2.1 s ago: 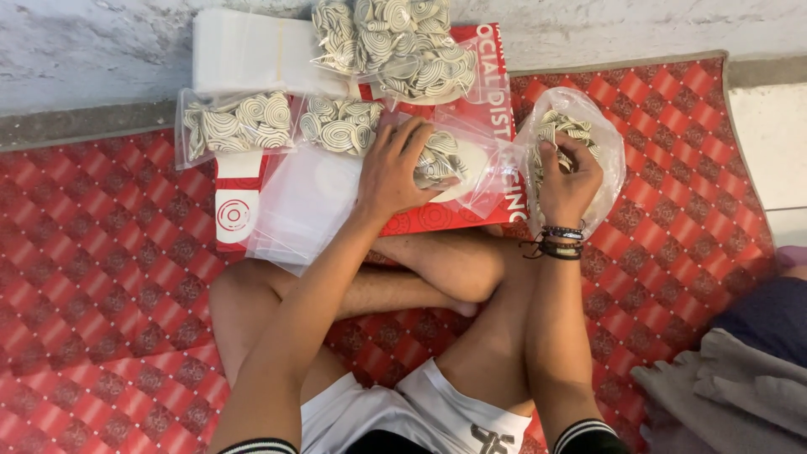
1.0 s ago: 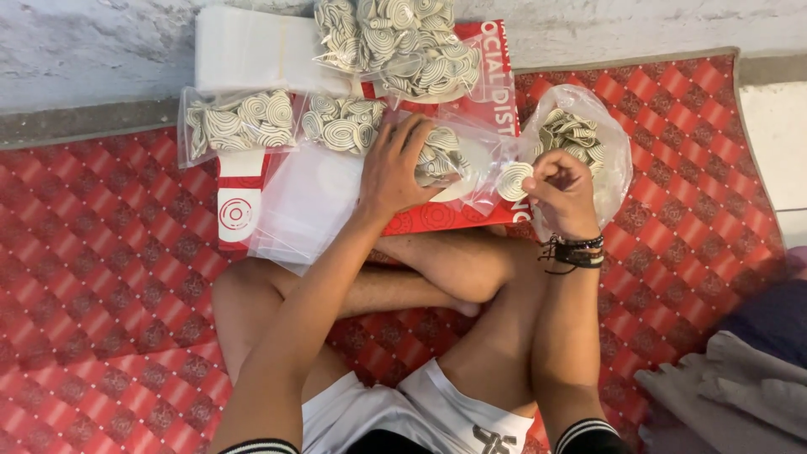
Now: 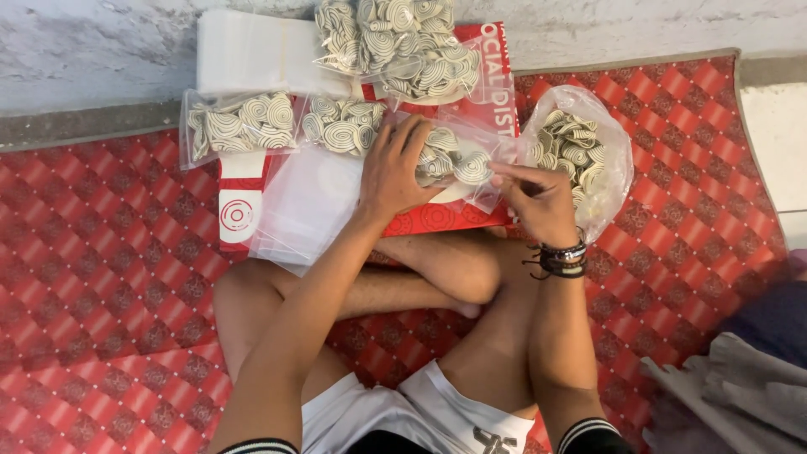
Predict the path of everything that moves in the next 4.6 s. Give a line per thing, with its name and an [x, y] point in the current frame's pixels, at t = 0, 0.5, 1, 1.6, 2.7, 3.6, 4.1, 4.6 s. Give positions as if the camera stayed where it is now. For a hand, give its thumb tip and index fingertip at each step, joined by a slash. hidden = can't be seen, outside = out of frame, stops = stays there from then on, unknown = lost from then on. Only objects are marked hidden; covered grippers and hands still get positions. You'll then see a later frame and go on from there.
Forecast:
left hand: [457, 174]/[434, 125] [453, 176]/[433, 122] [450, 181]/[437, 124] [452, 180]/[437, 125] [451, 179]/[440, 129] [437, 177]/[435, 121] [437, 169]/[432, 116] [438, 170]/[431, 118]
right hand: [500, 185]/[494, 169] [482, 181]/[484, 161] [469, 175]/[488, 165] [470, 184]/[474, 177] [464, 180]/[474, 163] [519, 172]/[518, 151] [535, 165]/[549, 136] [533, 172]/[543, 149]

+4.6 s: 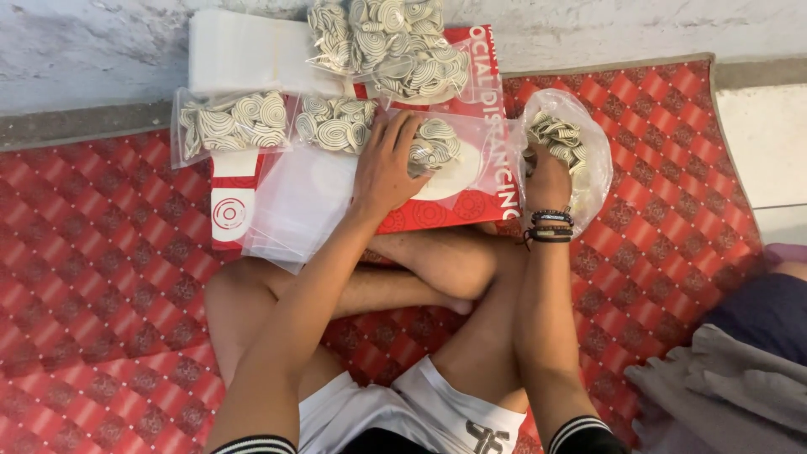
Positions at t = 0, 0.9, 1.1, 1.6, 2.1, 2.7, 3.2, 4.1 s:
small bunch of spiral crackers: hidden hidden hidden hidden [547, 139] [566, 137] [537, 142] [496, 147]
right hand: [519, 171]/[528, 150] [545, 151]/[550, 133] [528, 160]/[541, 142] [527, 158]/[541, 138] [535, 149]/[553, 131] [557, 135]/[565, 137] [544, 145]/[551, 142] [507, 152]/[522, 144]

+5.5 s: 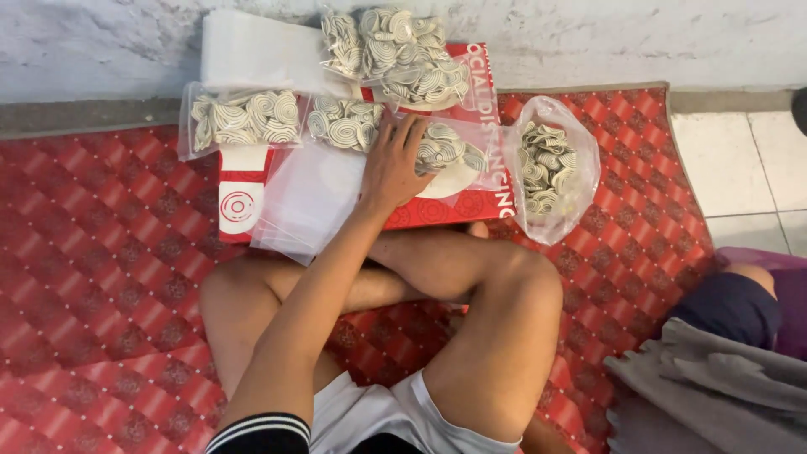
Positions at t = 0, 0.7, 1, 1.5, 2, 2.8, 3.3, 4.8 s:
small clear plastic pouch of spiral crackers: [443, 149] [443, 145] [440, 145] [444, 148] [444, 151] [446, 156] [452, 163] [478, 189]
small spiral cracker piece: hidden [553, 194] [493, 152] hidden hidden hidden hidden hidden
left hand: [432, 167]/[425, 120] [434, 162]/[425, 115] [432, 166]/[423, 119] [432, 167]/[428, 119] [437, 174]/[430, 122] [442, 183]/[438, 129] [441, 188]/[445, 131] [517, 179]/[500, 163]
right hand: [551, 313]/[554, 298] [567, 194]/[582, 180] [507, 153]/[512, 136] [487, 169]/[506, 146] [486, 164]/[484, 143] [467, 179]/[480, 152] [484, 173]/[495, 146] [535, 166]/[544, 78]

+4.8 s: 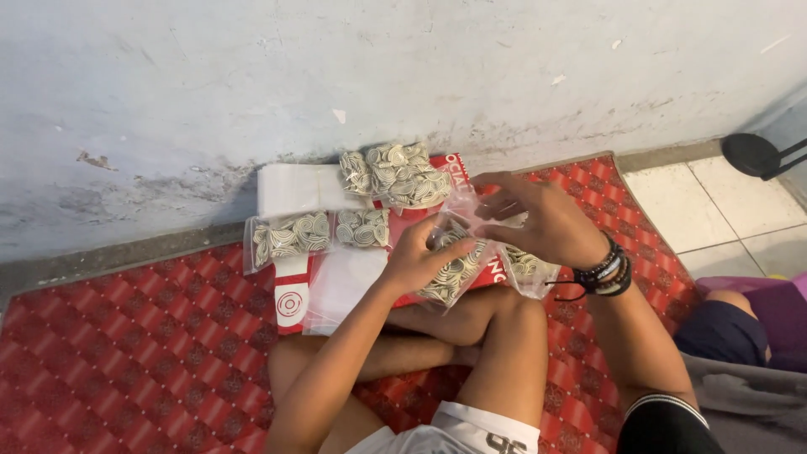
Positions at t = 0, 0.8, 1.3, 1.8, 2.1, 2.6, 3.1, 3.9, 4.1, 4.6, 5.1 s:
small clear plastic pouch of spiral crackers: [451, 256] [449, 268] [428, 233] [428, 244] [418, 242] [415, 240] [427, 239] [436, 237] [434, 246] [432, 240] [425, 231]
left hand: [475, 245]/[465, 237] [473, 241]/[469, 243] [443, 245]/[425, 227] [443, 268]/[424, 235] [440, 264]/[419, 240] [437, 251]/[397, 216] [429, 258]/[411, 231] [428, 264]/[417, 235] [429, 268]/[419, 236] [429, 263]/[415, 232] [437, 249]/[410, 226]
right hand: [483, 235]/[476, 182] [477, 247]/[480, 215] [519, 257]/[517, 245] [511, 248]/[512, 239] [508, 248]/[510, 241] [505, 248]/[508, 247] [521, 238]/[525, 233] [453, 237]/[454, 230] [451, 246]/[451, 240] [450, 235]/[447, 228] [436, 225]/[431, 222]

